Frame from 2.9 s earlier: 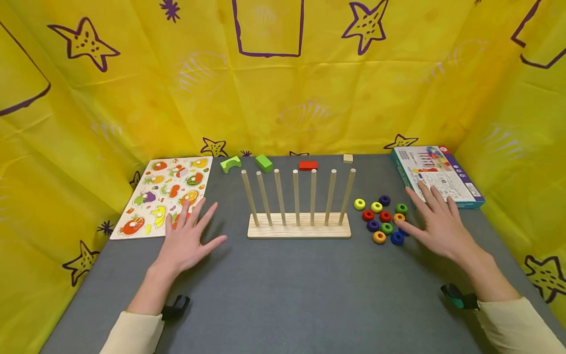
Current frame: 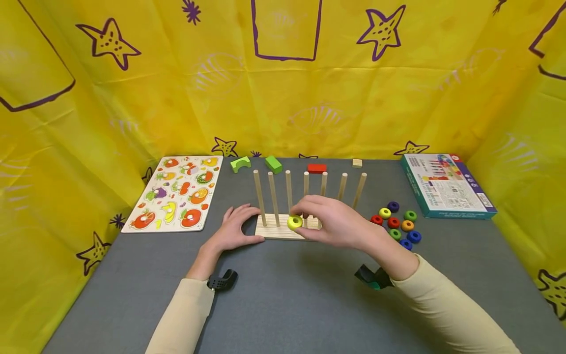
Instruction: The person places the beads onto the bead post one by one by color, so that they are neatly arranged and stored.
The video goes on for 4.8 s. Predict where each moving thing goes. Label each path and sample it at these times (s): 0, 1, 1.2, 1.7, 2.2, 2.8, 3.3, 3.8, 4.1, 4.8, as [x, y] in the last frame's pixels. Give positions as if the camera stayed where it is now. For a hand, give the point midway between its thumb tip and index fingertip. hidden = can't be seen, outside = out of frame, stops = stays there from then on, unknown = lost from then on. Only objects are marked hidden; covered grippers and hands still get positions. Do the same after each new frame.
yellow wooden bead: [294, 223] [255, 168] [254, 172] [264, 224] stops
right hand: [291, 226] [248, 171] [248, 174] [250, 177] [255, 175] [283, 229] [333, 247] [369, 218] [378, 209] [381, 212]

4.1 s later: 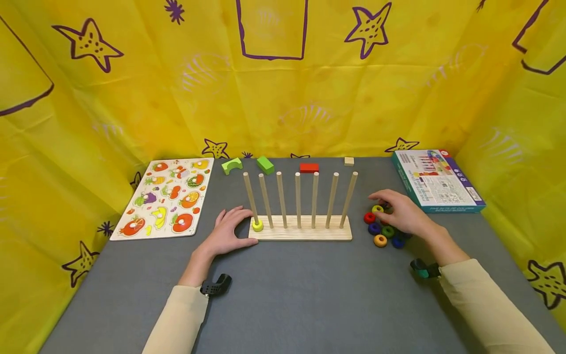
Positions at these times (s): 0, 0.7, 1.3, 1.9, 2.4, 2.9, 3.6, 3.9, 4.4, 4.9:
yellow wooden bead: [377, 209] [377, 209] [375, 206] [350, 227] [304, 232] [269, 217] [247, 177] [245, 171] [257, 222] [257, 222]
right hand: [371, 207] [374, 210] [372, 208] [345, 231] [299, 237] [263, 221] [239, 181] [237, 175] [237, 179] [237, 194]

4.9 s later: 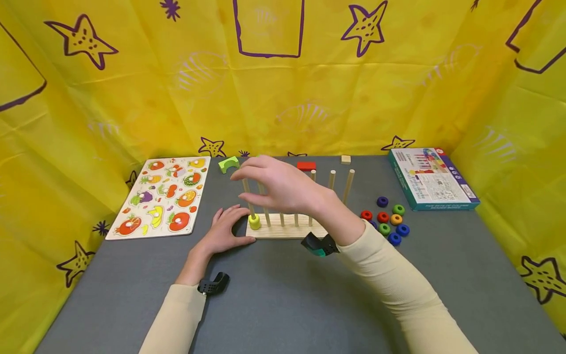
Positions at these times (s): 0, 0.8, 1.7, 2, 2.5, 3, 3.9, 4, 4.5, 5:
red wooden bead: [366, 215] [366, 215] [366, 215] [366, 215] [366, 213] [365, 212] [304, 233] [294, 230] [256, 215] [246, 177]
right hand: [233, 191] [291, 243] [355, 223] [362, 213] [362, 216] [361, 216] [299, 238] [288, 237] [250, 220] [239, 182]

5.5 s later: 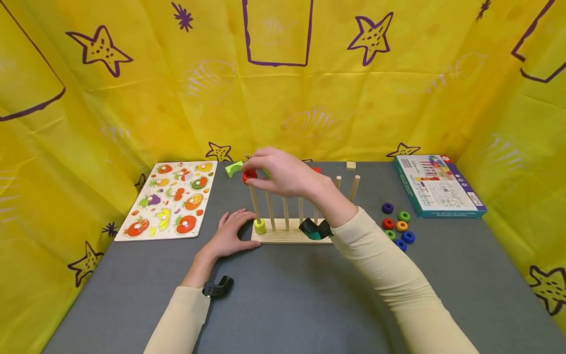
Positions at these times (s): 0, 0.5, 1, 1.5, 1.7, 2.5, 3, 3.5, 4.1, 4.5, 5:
red wooden bead: [249, 176] [258, 220] [258, 220] [258, 220] [258, 220] [258, 220] [258, 220] [258, 219] [255, 204] [251, 181] [250, 171]
right hand: [241, 181] [244, 180] [245, 182] [238, 198] [234, 208] [253, 229] [254, 224] [253, 222] [250, 206] [246, 182] [243, 175]

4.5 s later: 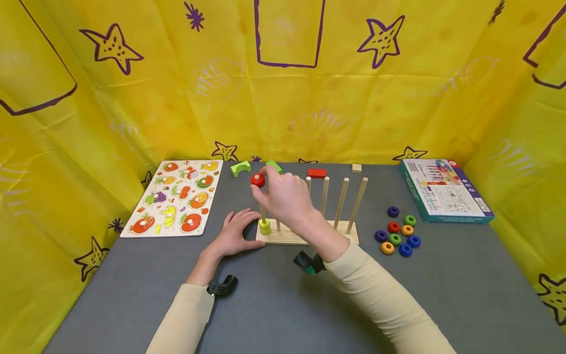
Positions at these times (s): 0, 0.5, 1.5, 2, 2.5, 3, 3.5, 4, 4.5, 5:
red wooden bead: [257, 181] [257, 171] [273, 176] [273, 177] [279, 229] stops
right hand: [254, 181] [251, 174] [268, 179] [267, 181] [276, 176] [298, 207] [328, 244] [369, 235] [390, 226] [392, 228]

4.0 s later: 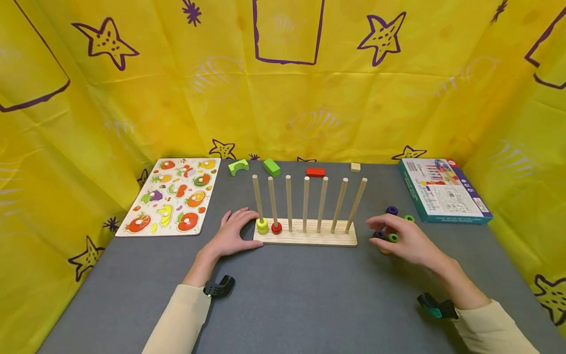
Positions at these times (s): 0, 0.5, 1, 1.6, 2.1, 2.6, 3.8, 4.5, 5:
red wooden bead: [392, 228] [392, 228] [393, 227] [389, 221] [358, 232] [316, 224] [272, 178] [270, 180] [276, 224]
right hand: [368, 236] [389, 227] [391, 229] [386, 224] [356, 236] [311, 230] [266, 181] stops

